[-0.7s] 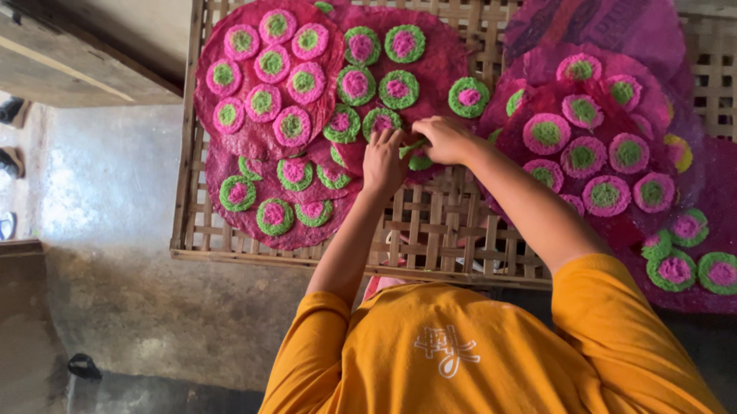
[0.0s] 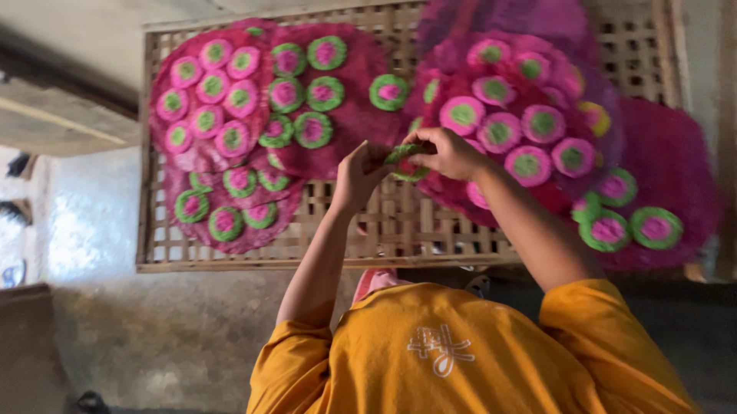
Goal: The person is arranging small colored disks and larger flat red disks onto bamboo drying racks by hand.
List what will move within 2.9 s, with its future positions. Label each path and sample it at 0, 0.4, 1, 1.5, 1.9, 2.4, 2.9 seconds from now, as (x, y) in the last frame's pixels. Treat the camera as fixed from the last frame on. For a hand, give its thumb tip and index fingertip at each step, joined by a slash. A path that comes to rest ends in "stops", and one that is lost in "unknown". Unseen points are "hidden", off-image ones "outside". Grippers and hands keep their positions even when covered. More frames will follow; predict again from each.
stack of green disks with pink centers: (405, 161) (516, 198) (603, 238) (647, 254) outside (708, 160) (712, 173)
left hand: (393, 166)/(387, 151) (503, 190)/(504, 175) (598, 232)/(599, 220) (666, 293)/(683, 264) (603, 214)/(612, 192) (556, 194)/(557, 179) (609, 211)/(615, 193)
right hand: (409, 164)/(403, 153) (518, 199)/(515, 186) (606, 239)/(623, 220) (670, 254)/(643, 240) outside (704, 166)/(728, 143) (722, 176)/(726, 152)

